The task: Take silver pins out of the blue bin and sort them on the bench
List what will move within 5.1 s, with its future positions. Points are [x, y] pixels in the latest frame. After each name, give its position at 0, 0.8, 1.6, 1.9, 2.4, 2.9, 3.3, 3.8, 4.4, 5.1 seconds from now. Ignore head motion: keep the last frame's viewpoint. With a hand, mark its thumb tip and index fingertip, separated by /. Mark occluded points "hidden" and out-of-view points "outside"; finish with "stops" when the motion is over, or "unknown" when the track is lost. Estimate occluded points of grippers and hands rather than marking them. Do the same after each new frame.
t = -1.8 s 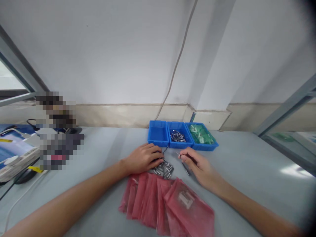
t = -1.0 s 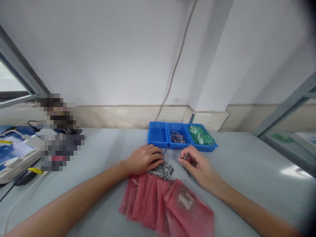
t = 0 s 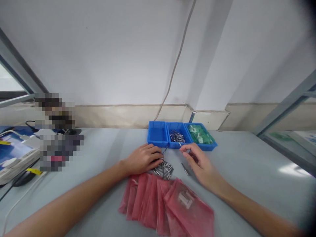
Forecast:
silver pin: [181, 145] [182, 149] [182, 150] [181, 150] [181, 150] [179, 153] stops
right hand: [185, 152]/[181, 152] [185, 153]/[180, 143] [182, 154]/[179, 141] [183, 155]/[179, 141] [183, 154]/[179, 142] [182, 156]/[178, 149] [182, 156]/[177, 151] stops

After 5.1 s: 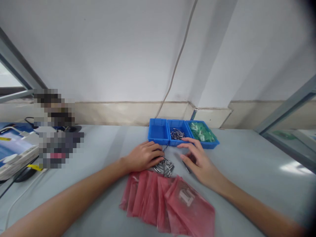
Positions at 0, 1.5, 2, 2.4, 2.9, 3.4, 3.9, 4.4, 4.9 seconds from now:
silver pin: [179, 151] [178, 153] [178, 152] [179, 153] [178, 155] [178, 154] [174, 163] [172, 165] [175, 163]
right hand: [182, 154]/[178, 149] [181, 156]/[177, 151] [181, 155]/[177, 149] [182, 154]/[177, 154] [181, 155]/[178, 155] [182, 156]/[178, 152] [177, 165]/[173, 162] [176, 167]/[173, 166] [178, 163]/[178, 166]

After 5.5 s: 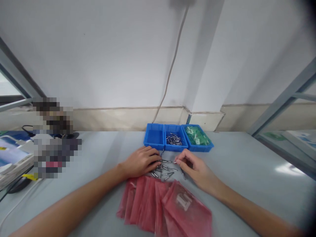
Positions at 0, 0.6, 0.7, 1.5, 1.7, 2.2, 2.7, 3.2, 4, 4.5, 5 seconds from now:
silver pin: [175, 163] [183, 152] [182, 152] [181, 154] [181, 154] [181, 157] [180, 152] [179, 153] [176, 157] [174, 160] [174, 162]
right hand: [178, 159]/[180, 164] [184, 151]/[183, 156] [184, 151]/[181, 154] [185, 151]/[178, 151] [184, 151]/[179, 150] [184, 152]/[178, 154] [183, 152]/[178, 151] [182, 153]/[177, 152] [180, 155]/[176, 157] [178, 158]/[175, 160] [177, 159]/[174, 162]

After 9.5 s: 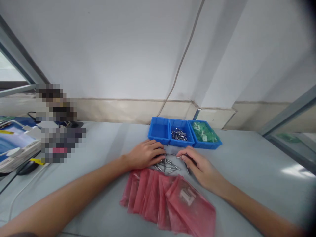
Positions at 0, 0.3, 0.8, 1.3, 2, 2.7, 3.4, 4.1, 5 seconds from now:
silver pin: [179, 157] [182, 155] [187, 147] [187, 147] [189, 148] [188, 149] [186, 151] [182, 153] [181, 154]
right hand: [183, 155]/[177, 157] [184, 153]/[179, 154] [191, 147]/[185, 142] [190, 148]/[184, 146] [189, 149]/[183, 146] [187, 149]/[183, 148] [186, 151]/[181, 150] [183, 154]/[178, 154] [184, 154]/[178, 154]

